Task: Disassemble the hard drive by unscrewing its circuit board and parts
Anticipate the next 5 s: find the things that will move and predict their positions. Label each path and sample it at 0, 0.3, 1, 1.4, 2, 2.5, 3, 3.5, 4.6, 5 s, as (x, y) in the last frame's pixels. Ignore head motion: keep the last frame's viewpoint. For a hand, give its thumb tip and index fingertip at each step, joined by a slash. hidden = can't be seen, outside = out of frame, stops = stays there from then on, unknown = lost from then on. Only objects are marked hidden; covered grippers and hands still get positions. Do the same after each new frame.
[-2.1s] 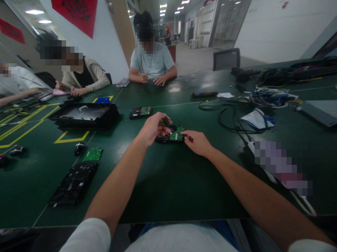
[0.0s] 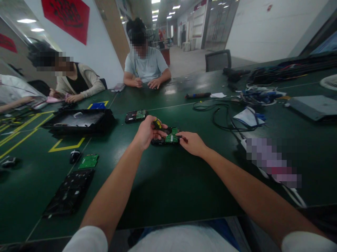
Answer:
left hand: (156, 119)/(161, 123) (158, 119)/(163, 124) (161, 118)/(164, 121) (156, 117)/(160, 116) (162, 123)/(161, 112) (165, 124)/(158, 111) (161, 123)/(160, 112) (161, 123)/(163, 113) (163, 123)/(160, 112) (165, 124)/(161, 114)

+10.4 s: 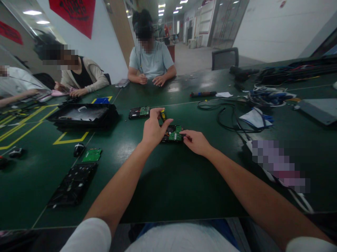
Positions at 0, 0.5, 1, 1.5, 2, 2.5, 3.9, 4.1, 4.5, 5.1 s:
right hand: (184, 137)/(179, 134) (184, 137)/(180, 134) (184, 137)/(179, 134) (185, 137)/(179, 133) (184, 139)/(178, 133) (182, 142)/(176, 133) stops

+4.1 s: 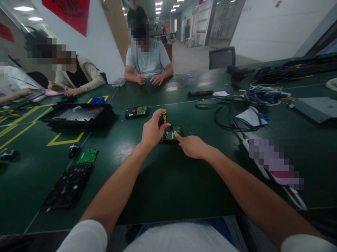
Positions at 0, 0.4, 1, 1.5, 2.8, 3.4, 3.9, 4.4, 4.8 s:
left hand: (167, 124)/(164, 111) (167, 124)/(165, 112) (168, 124)/(165, 111) (168, 119)/(167, 112) (160, 114)/(162, 116) stops
right hand: (180, 145)/(174, 132) (181, 145)/(174, 133) (179, 143)/(175, 133) (179, 143)/(175, 133) (180, 143)/(176, 135) (179, 142)/(175, 134) (181, 142)/(176, 134) (180, 134)/(180, 134) (180, 135)/(177, 135)

